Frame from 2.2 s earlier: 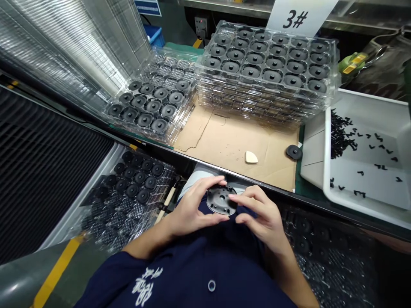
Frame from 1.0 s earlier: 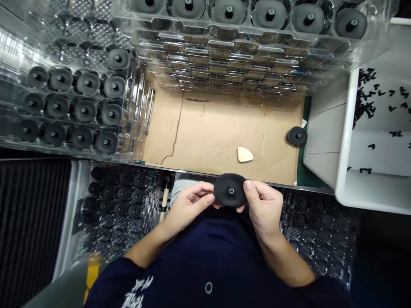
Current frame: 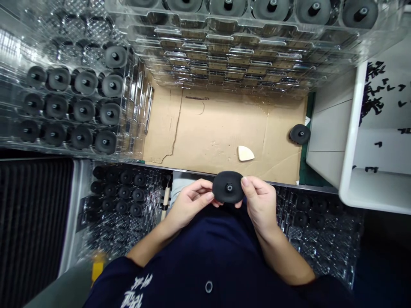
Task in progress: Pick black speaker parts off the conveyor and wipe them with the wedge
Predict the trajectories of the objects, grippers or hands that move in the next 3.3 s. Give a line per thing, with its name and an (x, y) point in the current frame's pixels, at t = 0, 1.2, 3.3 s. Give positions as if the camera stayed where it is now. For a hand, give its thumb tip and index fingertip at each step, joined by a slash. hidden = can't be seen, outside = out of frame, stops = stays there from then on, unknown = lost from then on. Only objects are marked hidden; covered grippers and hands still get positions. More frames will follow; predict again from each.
black oval speaker part: (229, 187) (231, 198) hidden
left hand: (214, 195)/(217, 191) (217, 205)/(219, 200) unknown
right hand: (240, 178)/(233, 190) (243, 189)/(234, 199) (258, 164)/(258, 169)

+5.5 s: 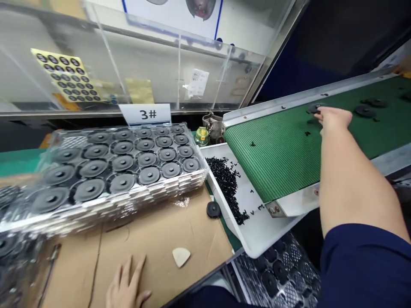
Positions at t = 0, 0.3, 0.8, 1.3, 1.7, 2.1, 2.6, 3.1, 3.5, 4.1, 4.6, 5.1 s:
black oval speaker part: (315, 109) (213, 171) outside outside outside outside outside outside outside outside outside outside
cream wedge sponge: (181, 256) (181, 256) (181, 256) (169, 262) (161, 294) outside outside outside (172, 277) outside outside outside
right hand: (321, 109)/(318, 108) (232, 168)/(226, 170) outside (168, 271)/(166, 255) (159, 301)/(153, 282) outside outside outside (172, 283)/(168, 269) outside outside outside

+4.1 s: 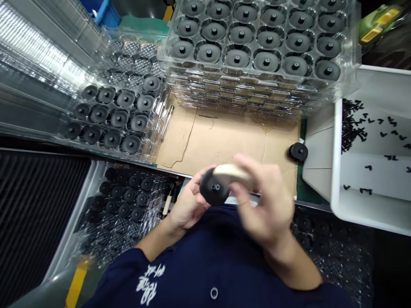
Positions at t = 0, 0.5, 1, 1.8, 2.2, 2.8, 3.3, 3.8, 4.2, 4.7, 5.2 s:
black oval speaker part: (215, 187) (219, 192) (221, 203) (210, 189) (210, 186) (209, 194) (214, 195) (216, 195) (218, 205) (220, 195) (217, 193)
cream wedge sponge: (231, 175) (232, 199) (215, 191) (232, 171) (226, 168) (207, 187) (226, 207) (198, 204) (240, 166) (246, 167) (246, 167)
left hand: (207, 196)/(215, 168) (212, 208)/(224, 170) (224, 202)/(233, 183) (200, 195)/(213, 169) (196, 192)/(212, 167) (208, 198)/(213, 169) (215, 211)/(221, 172) (217, 208)/(227, 195) (197, 192)/(229, 187) (204, 192)/(223, 175) (214, 208)/(209, 167)
right hand: (233, 182)/(229, 161) (237, 203)/(227, 193) (234, 197)/(215, 190) (232, 168)/(223, 163) (236, 174)/(228, 158) (224, 203)/(215, 186) (234, 206)/(220, 194) (217, 203)/(203, 188) (245, 165)/(242, 159) (244, 213)/(235, 184) (246, 187)/(243, 188)

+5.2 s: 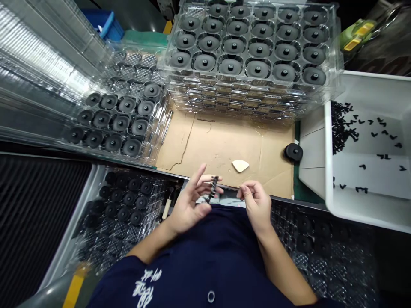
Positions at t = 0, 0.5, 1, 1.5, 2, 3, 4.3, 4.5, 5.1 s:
black oval speaker part: (213, 189) (216, 200) (218, 215) (222, 198) (232, 192) (231, 193) (265, 230) (379, 288) hidden
left hand: (209, 203)/(204, 165) (224, 221)/(205, 164) (226, 239)/(226, 174) (228, 214)/(228, 173) (220, 192)/(231, 194) (219, 195)/(229, 200) (243, 209)/(247, 203) (258, 208)/(257, 202) (264, 210)/(260, 203)
right hand: (242, 185)/(240, 187) (227, 207)/(222, 196) (226, 224)/(227, 215) (239, 208)/(234, 196) (246, 186)/(240, 207) (246, 189)/(232, 199) (279, 220)/(276, 231) outside/(391, 301) (394, 277)/(405, 283)

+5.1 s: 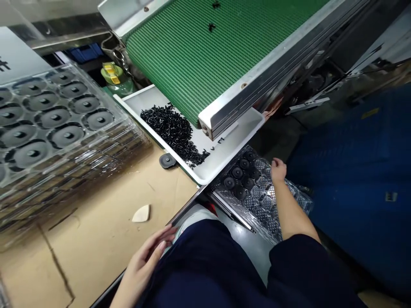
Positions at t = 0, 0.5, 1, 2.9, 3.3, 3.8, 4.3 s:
left hand: (165, 239)/(171, 226) (141, 267)/(150, 248) outside/(128, 281) (122, 216)/(116, 208) outside outside outside
right hand: (268, 160)/(272, 158) (233, 169)/(233, 157) (214, 188)/(204, 169) outside outside/(41, 227) outside outside/(60, 294)

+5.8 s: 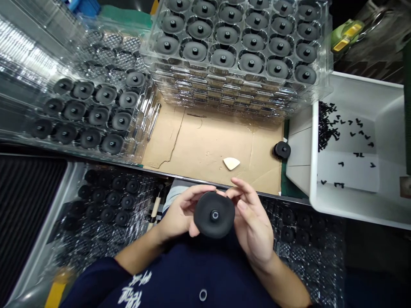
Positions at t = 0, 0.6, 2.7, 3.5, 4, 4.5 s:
black oval speaker part: (215, 215) (207, 213) (264, 188) (261, 188) (260, 186) (270, 156)
left hand: (202, 231)/(212, 190) (189, 190)/(225, 198) unknown
right hand: (239, 201)/(232, 179) (213, 237)/(225, 188) (248, 198)/(278, 174) (247, 198)/(277, 176) (247, 196)/(274, 173) (261, 161)/(280, 151)

